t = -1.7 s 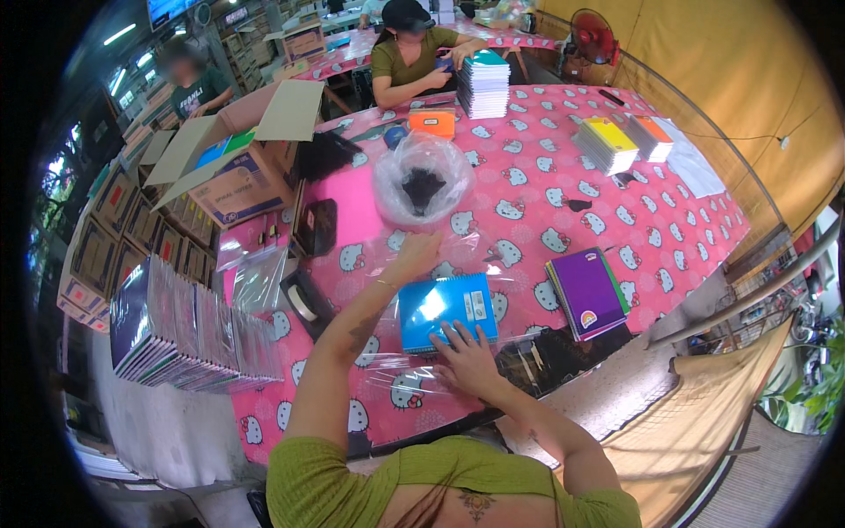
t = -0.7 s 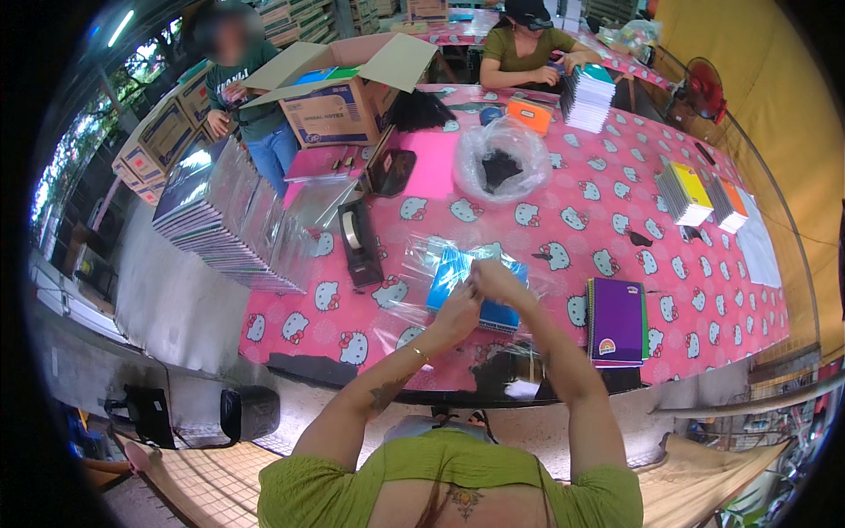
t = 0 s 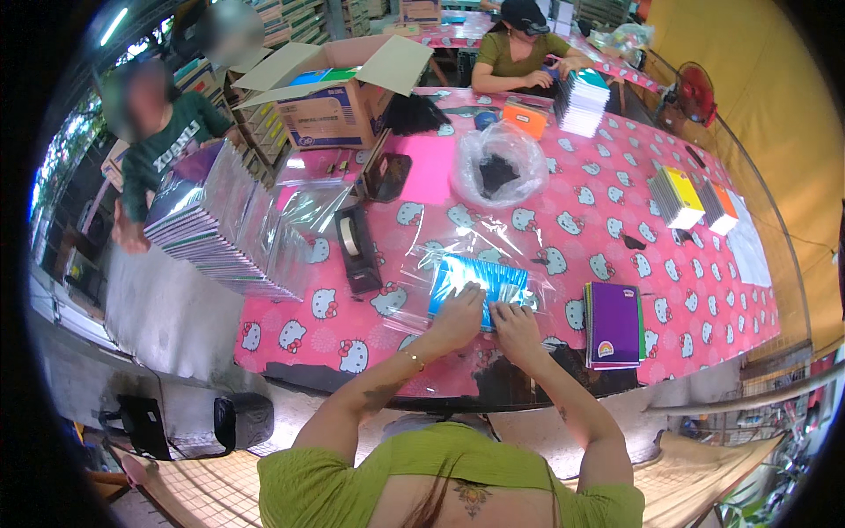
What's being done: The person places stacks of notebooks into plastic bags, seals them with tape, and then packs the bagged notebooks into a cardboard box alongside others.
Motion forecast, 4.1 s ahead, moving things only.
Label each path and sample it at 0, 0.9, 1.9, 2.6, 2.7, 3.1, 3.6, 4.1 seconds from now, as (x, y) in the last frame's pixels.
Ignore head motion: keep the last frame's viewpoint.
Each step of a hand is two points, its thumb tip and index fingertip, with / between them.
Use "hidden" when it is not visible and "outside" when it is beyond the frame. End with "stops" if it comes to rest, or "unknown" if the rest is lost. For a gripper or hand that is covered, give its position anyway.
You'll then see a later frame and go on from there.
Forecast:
clear plastic wrapping sheet: (473, 286) (477, 288) (474, 287) (469, 272) (476, 269) (477, 264) (479, 264) (459, 286)
left hand: (478, 314)/(482, 294) (369, 277)/(365, 281) (483, 388)/(481, 370) (424, 289)/(425, 269) (413, 276)/(411, 258) (363, 202)/(355, 201) (356, 272)/(358, 276) (357, 286)/(360, 289)
right hand: (490, 336)/(494, 303) (487, 337)/(493, 307) (494, 270)/(497, 252) (525, 274)/(509, 253) (533, 263)/(521, 239) (516, 186)/(514, 162) (521, 206)/(513, 197) (446, 278)/(450, 254)

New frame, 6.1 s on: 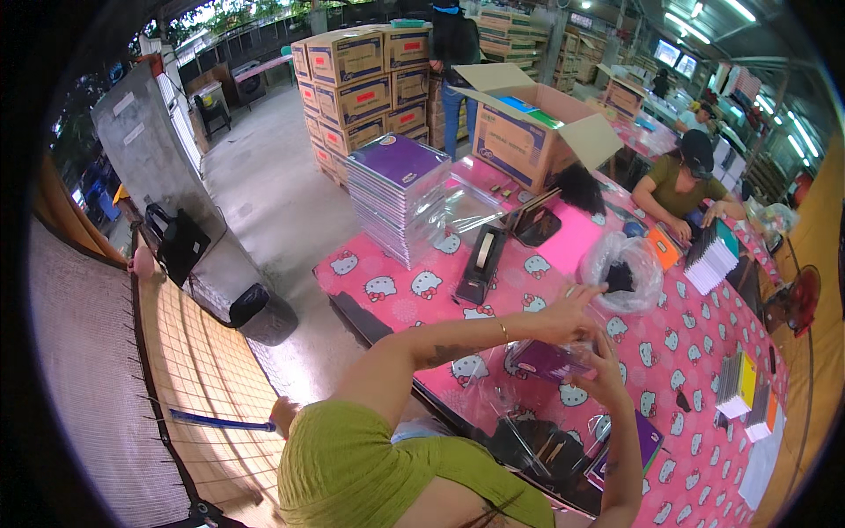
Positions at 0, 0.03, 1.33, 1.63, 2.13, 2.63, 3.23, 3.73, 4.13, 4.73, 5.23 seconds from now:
stack of spiral notebooks with blue and purple covers: (551, 356) (551, 354) (547, 349) (551, 346) (557, 348) (552, 347) (554, 349) (591, 333) (550, 363) (542, 362) (541, 360)
clear plastic wrapping sheet: (554, 350) (555, 347) (559, 335) (559, 336) (562, 338) (560, 337) (563, 342) (593, 327) (555, 354) (548, 354) (545, 350)
left hand: (582, 329)/(598, 314) (585, 327)/(602, 306) (557, 330)/(564, 308) (553, 304)/(554, 291) (464, 279)/(465, 281) (561, 307)/(562, 295) (573, 339)/(586, 309) (567, 347)/(558, 302) (520, 351)/(511, 304) (467, 272)/(466, 274) (491, 300)/(495, 293)
right hand: (567, 374)/(571, 345) (569, 371)/(573, 344) (572, 341)/(580, 330) (579, 330)/(581, 318) (583, 329)/(585, 323) (578, 326)/(579, 317) (604, 341)/(607, 332) (562, 372)/(554, 357) (570, 380)/(588, 353) (541, 350)/(554, 330) (530, 348)/(545, 328)

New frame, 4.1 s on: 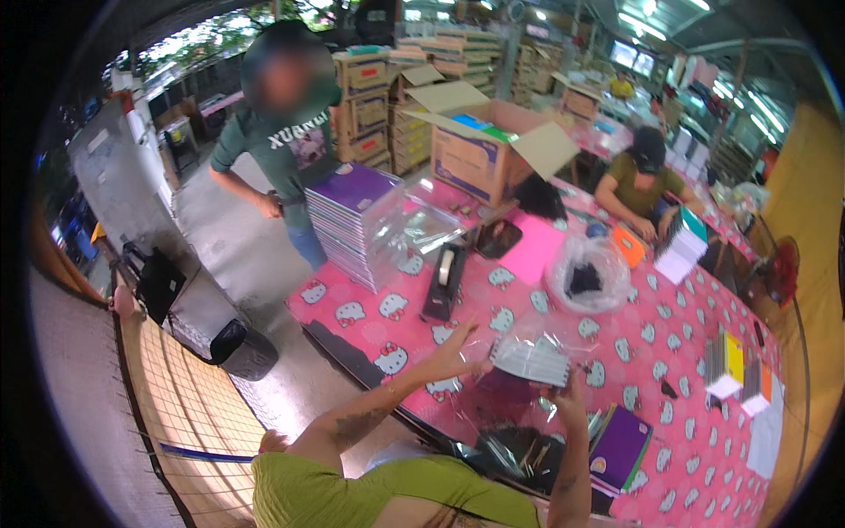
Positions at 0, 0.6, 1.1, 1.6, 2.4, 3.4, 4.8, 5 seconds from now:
clear plastic wrapping sheet: (527, 363) (515, 362) (511, 357) (525, 358) (525, 357) (529, 355) (522, 355) (521, 359)
left hand: (490, 363)/(478, 318) (434, 292)/(433, 293) (456, 316)/(460, 310) (503, 336)/(514, 331) (514, 345)/(517, 330) (519, 352)/(520, 334) (448, 278)/(444, 281) (426, 308)/(426, 312)
right hand: (546, 387)/(561, 358) (506, 360)/(518, 340) (495, 359)/(508, 338) (557, 388)/(585, 365) (537, 337)/(547, 314) (540, 356)/(548, 341) stops

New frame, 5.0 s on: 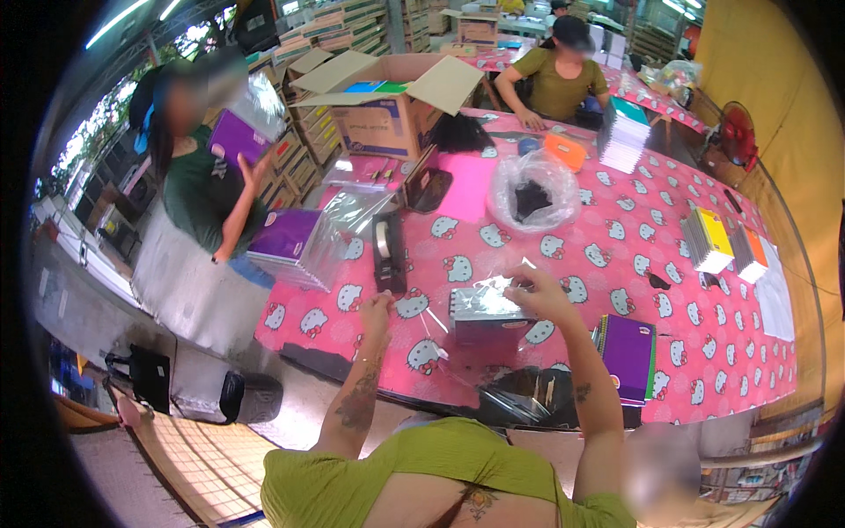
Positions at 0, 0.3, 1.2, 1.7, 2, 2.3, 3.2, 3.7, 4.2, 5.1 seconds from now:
stack of spiral notebooks with blue and purple covers: (490, 321) (490, 317) (490, 315) (268, 224) stops
stack of spiral notebooks with blue and purple covers: (627, 358) (627, 358) (627, 358) (624, 362) (626, 363) (619, 360) (514, 337) (486, 328) (488, 331) (504, 340)
clear plastic wrapping sheet: (490, 308) (490, 305) (488, 315) (274, 225) stops
left hand: (386, 286)/(388, 289) (420, 268)/(415, 265) (471, 331)/(456, 294) (267, 232)/(242, 244) (517, 287)/(500, 265) (603, 371)/(587, 368) (475, 365)/(497, 348) (461, 343)/(447, 298) (469, 349)/(459, 302) (488, 346)/(488, 310)
right hand: (508, 292)/(508, 277) (510, 293)/(508, 278) (510, 355)/(520, 333) (601, 328)/(614, 309) (650, 357)/(647, 361) (639, 355)/(631, 352) (542, 323)/(531, 323) (509, 334)/(526, 297) (494, 350)/(524, 309) (498, 350)/(525, 319)

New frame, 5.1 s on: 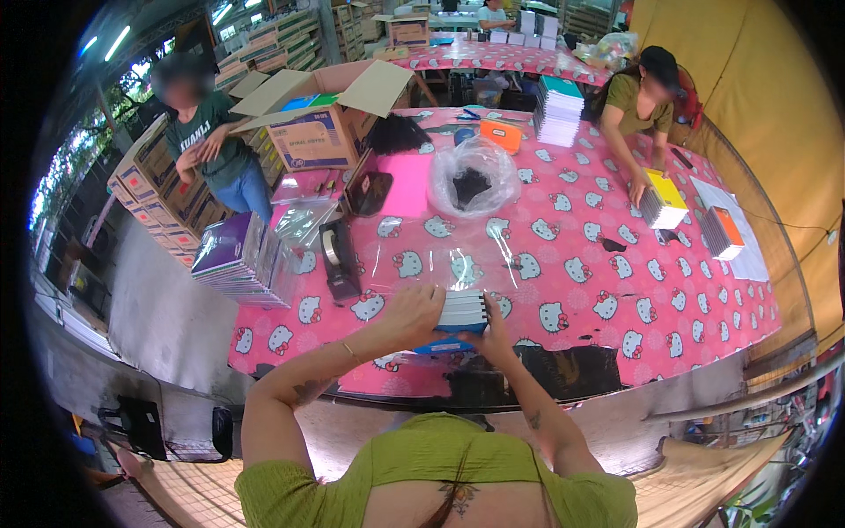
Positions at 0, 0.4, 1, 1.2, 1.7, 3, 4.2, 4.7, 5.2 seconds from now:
stack of spiral notebooks with blue and purple covers: (452, 322) (451, 309) (450, 290) (443, 290) (446, 288) (438, 286) stops
left hand: (444, 333)/(437, 298) (445, 312)/(424, 279) (435, 284)/(429, 290) (426, 280)/(411, 289) (407, 281)/(411, 294) (384, 256)/(384, 236) (441, 299)/(441, 290) (440, 302)/(444, 286) (334, 273)/(336, 276)
right hand: (456, 336)/(477, 302) (461, 373)/(477, 345) (492, 331)/(499, 321) (488, 300)/(492, 296) (484, 300)/(487, 297) (425, 339)/(430, 308) (420, 331)/(428, 300) (449, 323)/(450, 290) (454, 324)/(452, 297)

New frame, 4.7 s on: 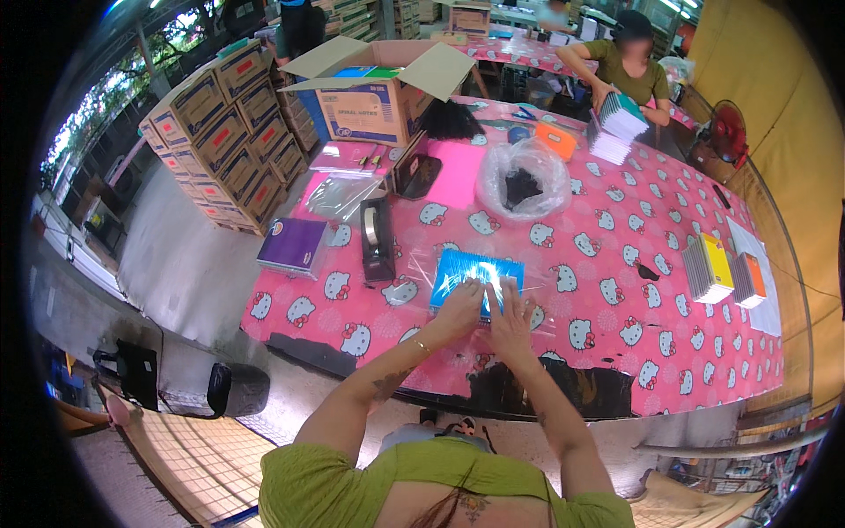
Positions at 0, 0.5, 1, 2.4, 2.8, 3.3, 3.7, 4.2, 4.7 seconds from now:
clear plastic wrapping sheet: (477, 285) (477, 281) (483, 279) (489, 254) (485, 254) (478, 270) (483, 258) (486, 255) (480, 268)
left hand: (478, 300)/(485, 284) (373, 249)/(373, 252) (370, 269)/(361, 273) (459, 214)/(458, 212) (379, 243)/(376, 246) (369, 260)/(366, 257) (438, 235)/(451, 217) (440, 242)/(452, 228) (491, 248)/(496, 242)
right hand: (483, 323)/(492, 291) (487, 324)/(491, 298) (491, 326)/(496, 300) (523, 231)/(528, 213) (529, 217)/(526, 203) (445, 262)/(456, 240) (470, 230)/(482, 214) (521, 215)/(524, 201) (498, 304)/(492, 273)

